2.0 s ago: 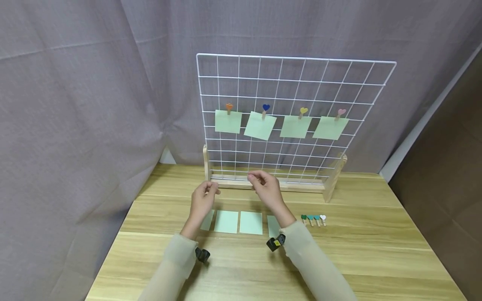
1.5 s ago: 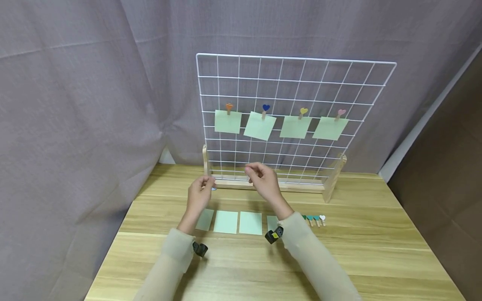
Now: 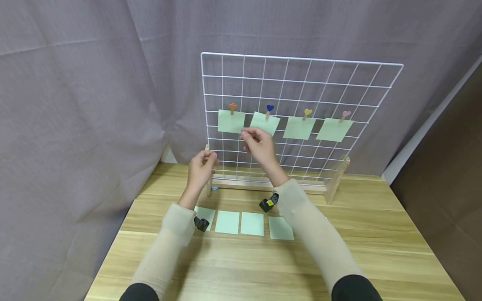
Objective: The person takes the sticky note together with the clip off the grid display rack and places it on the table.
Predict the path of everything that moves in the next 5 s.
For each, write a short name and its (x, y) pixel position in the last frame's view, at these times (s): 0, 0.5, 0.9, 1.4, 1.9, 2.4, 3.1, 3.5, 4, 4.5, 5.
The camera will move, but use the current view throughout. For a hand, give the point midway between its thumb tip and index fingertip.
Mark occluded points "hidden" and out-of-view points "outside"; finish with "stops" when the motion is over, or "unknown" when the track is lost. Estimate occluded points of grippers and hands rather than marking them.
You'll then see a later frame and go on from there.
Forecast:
light green sticky note: (231, 121) (231, 121) (231, 121) (231, 121) (231, 121) (230, 122) (227, 128) (225, 129) (218, 135) (214, 140) (212, 146)
orange heart wooden clip: (233, 108) (233, 108) (233, 108) (233, 108) (232, 107) (232, 109) (232, 111) (233, 116) (234, 124) (236, 132) (238, 140)
left hand: (224, 154) (225, 147) (223, 140) (225, 130) (228, 125) (227, 127) (223, 131) (220, 134) (214, 139) (210, 145) (208, 150)
right hand: (250, 133) (247, 121) (247, 113) (245, 106) (241, 105) (239, 106) (240, 106) (242, 111) (243, 119) (245, 127) (246, 136)

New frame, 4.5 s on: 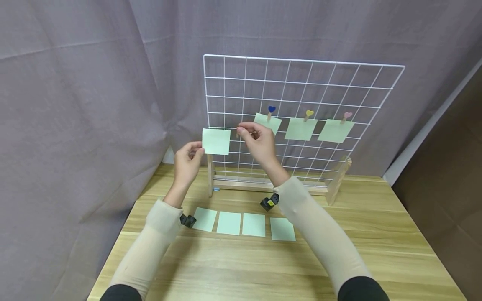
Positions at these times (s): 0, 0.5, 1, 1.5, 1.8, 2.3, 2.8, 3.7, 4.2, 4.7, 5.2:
light green sticky note: (216, 141) (214, 147) (208, 155) (205, 163) (204, 170) (204, 179) (200, 186) (194, 203) (193, 214) (192, 223) (194, 232)
orange heart wooden clip: (238, 133) (240, 141) (242, 148) (247, 156) (249, 161) (245, 174) (245, 185) (240, 203) (241, 208) (248, 213) (261, 218)
left hand: (212, 146) (210, 151) (204, 160) (202, 169) (201, 174) (200, 183) (197, 191) (190, 207) (189, 218) (189, 226) (191, 233)
right hand: (247, 128) (248, 137) (251, 142) (257, 150) (258, 155) (256, 169) (254, 178) (248, 197) (249, 202) (257, 207) (270, 211)

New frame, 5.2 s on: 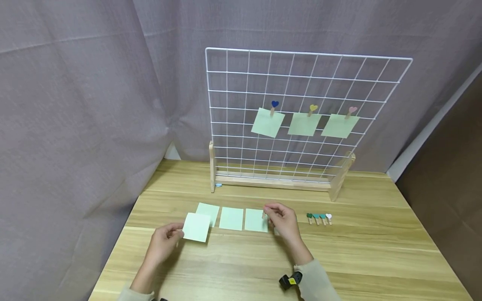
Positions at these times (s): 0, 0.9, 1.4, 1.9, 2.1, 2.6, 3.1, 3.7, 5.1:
light green sticky note: (197, 227) (198, 237) (199, 237) (199, 237) (199, 238) (205, 240) stops
orange heart wooden clip: (264, 214) (302, 221) (315, 229) (312, 231) (311, 231) (312, 231) hidden hidden hidden
left hand: (193, 229) (195, 238) (196, 238) (197, 238) (197, 238) (196, 238) (206, 221) (224, 198) (254, 148)
right hand: (273, 207) (310, 213) (322, 221) (318, 226) (318, 226) (319, 224) (315, 215) (310, 202) (299, 144)

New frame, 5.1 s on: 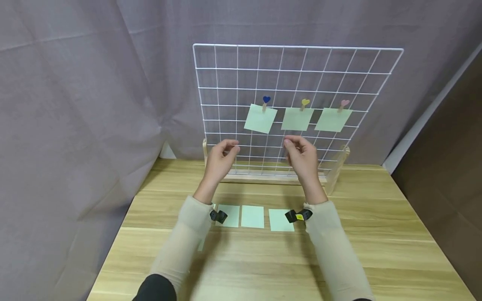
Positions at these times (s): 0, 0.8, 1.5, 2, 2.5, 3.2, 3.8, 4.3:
light green sticky note: (261, 119) (261, 119) (261, 119) (260, 120) (259, 119) (259, 121) (258, 126) (255, 132)
dark blue heart wooden clip: (266, 103) (266, 103) (266, 103) (265, 101) (265, 102) (265, 104) (269, 105) (275, 116)
left hand: (247, 145) (248, 128) (253, 122) (255, 124) (256, 125) (254, 126) (252, 130) (247, 137)
right hand: (293, 140) (285, 115) (282, 101) (274, 96) (272, 97) (274, 101) (279, 102) (285, 113)

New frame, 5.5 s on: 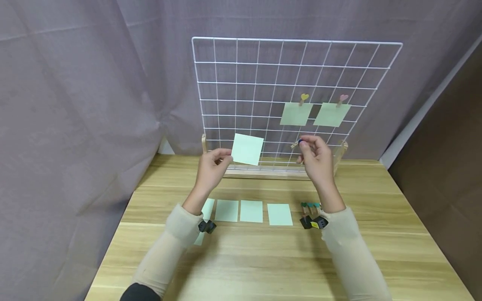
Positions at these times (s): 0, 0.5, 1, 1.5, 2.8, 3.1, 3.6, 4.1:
light green sticky note: (247, 150) (239, 162) (238, 177) (233, 195) (226, 232) stops
dark blue heart wooden clip: (297, 144) (298, 156) (303, 171) (307, 186) (313, 214) (313, 217) stops
left hand: (240, 155) (234, 164) (233, 180) (229, 198) (224, 233) (224, 234) (226, 238) (226, 241)
right hand: (308, 140) (307, 153) (310, 167) (314, 181) (320, 209) (319, 211) (320, 212) (321, 215)

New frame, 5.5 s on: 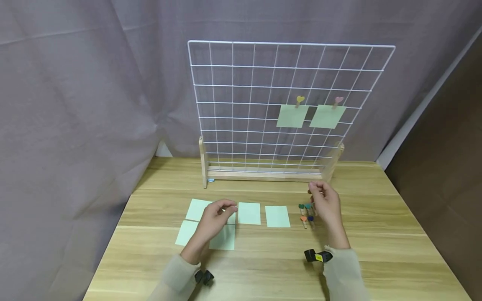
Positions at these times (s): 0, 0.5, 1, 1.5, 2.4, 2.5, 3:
left hand: (245, 206) (256, 180) (263, 164) (274, 150) (284, 127) (284, 125) (286, 123)
right hand: (317, 183) (315, 161) (314, 144) (310, 127) (313, 102) (312, 100) (308, 97)

